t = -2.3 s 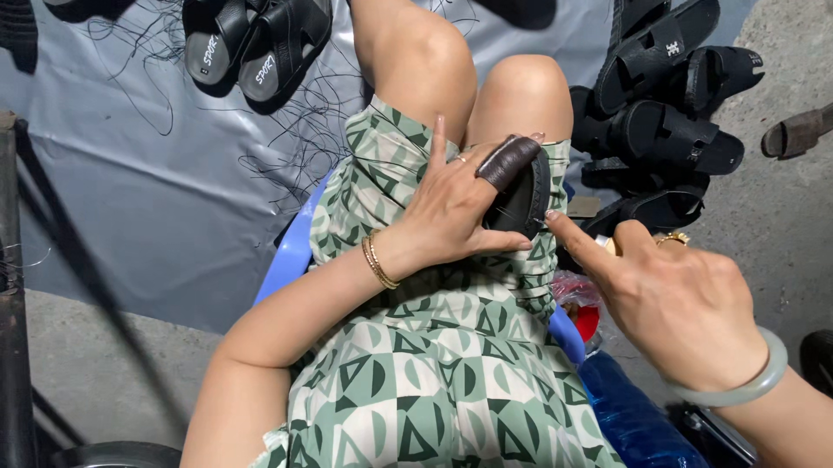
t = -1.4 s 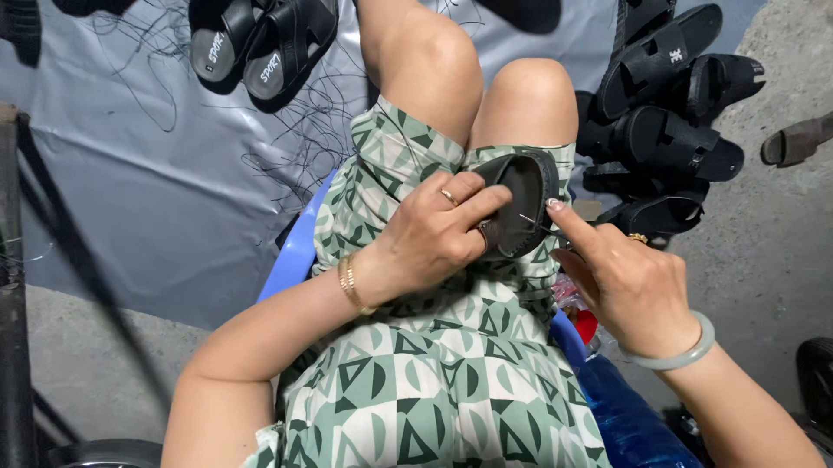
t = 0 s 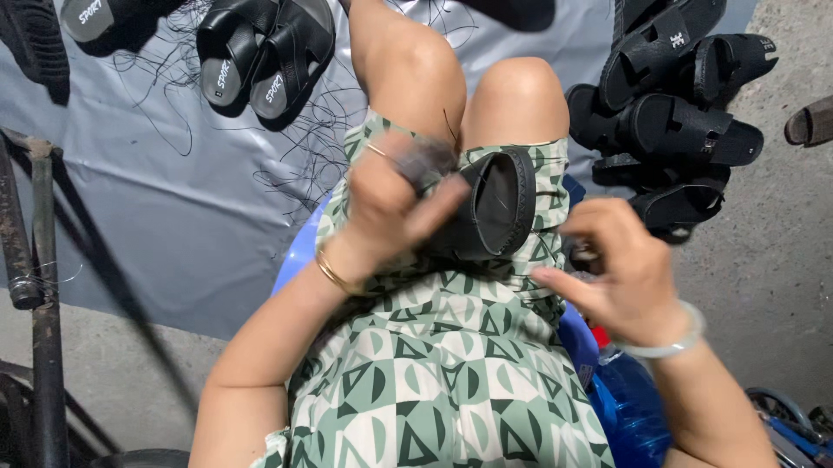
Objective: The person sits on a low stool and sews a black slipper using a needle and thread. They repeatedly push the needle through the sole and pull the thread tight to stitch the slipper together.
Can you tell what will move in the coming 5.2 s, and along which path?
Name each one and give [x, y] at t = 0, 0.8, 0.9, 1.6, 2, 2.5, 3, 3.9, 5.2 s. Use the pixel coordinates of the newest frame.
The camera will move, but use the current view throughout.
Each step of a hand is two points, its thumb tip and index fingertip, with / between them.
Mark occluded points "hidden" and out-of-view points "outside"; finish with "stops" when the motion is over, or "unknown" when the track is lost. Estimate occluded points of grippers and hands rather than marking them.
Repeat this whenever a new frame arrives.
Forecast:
black slipper: [482, 205] [502, 208] [504, 207] [478, 197] [496, 203] [481, 228] [484, 215] [496, 206] [497, 191]
wooden-handled sewing awl: [582, 250] hidden hidden hidden hidden [553, 198] [574, 236] [598, 266] [549, 221]
black sewing thread: [452, 133] hidden hidden [453, 190] [456, 200] [459, 212] [443, 198] hidden [367, 212]
left hand: [461, 184]/[435, 159] [497, 219]/[467, 205] [503, 219]/[457, 215] [440, 112]/[428, 141] [470, 227]/[443, 219] [446, 243]/[420, 185] [413, 229]/[385, 232] [510, 254]/[501, 150] [514, 239]/[511, 148]
right hand: [545, 271]/[564, 237] [740, 181]/[745, 152] [629, 200]/[627, 176] [589, 211]/[592, 239] [657, 190]/[630, 209] [528, 191]/[516, 175] [537, 226]/[552, 189] [570, 268]/[547, 235] [550, 234]/[528, 185]

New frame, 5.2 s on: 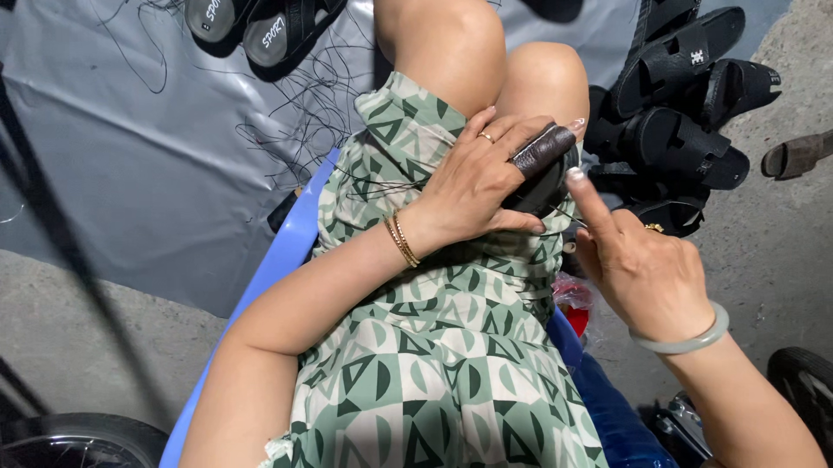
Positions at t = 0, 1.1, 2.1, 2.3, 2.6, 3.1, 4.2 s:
black slipper: [536, 185] [548, 171] [532, 169] [527, 182] [532, 179] [536, 174] [544, 169]
wooden-handled sewing awl: [583, 224] [570, 235] [629, 267] [642, 274] [604, 253] [793, 237] [667, 219]
black sewing thread: [388, 187] [410, 194] [463, 142] [473, 132] [551, 225] [507, 165] hidden
left hand: [541, 238]/[560, 141] [536, 260]/[535, 249] [503, 197]/[488, 194] [472, 122]/[447, 96] [520, 214]/[480, 213] [520, 205]/[497, 193] [515, 204]/[492, 196]
right hand: [580, 237]/[570, 184] [572, 238]/[565, 198] [621, 311]/[602, 292] [604, 280]/[613, 264] [562, 235]/[563, 239] [752, 220]/[775, 190] [654, 225]/[661, 203]

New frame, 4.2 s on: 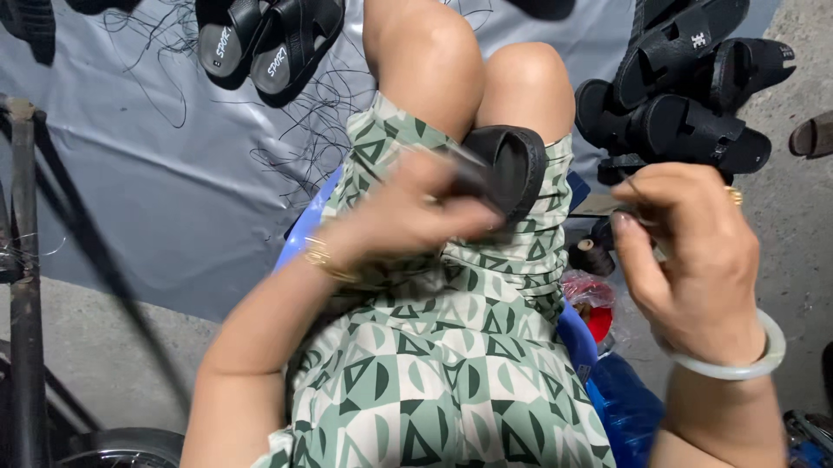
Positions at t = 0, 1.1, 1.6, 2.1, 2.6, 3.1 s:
wooden-handled sewing awl: [627, 208] hidden [605, 240] [605, 240] [598, 226] [735, 280]
black sewing thread: hidden hidden [380, 158] [389, 145] [390, 169] [487, 158]
left hand: [481, 205]/[461, 199] [519, 219]/[530, 126] [496, 214]/[488, 206] [505, 189]/[508, 183] [498, 218]/[512, 162] [515, 197]/[480, 198]
right hand: [618, 214]/[620, 193] [552, 214]/[529, 176] unknown

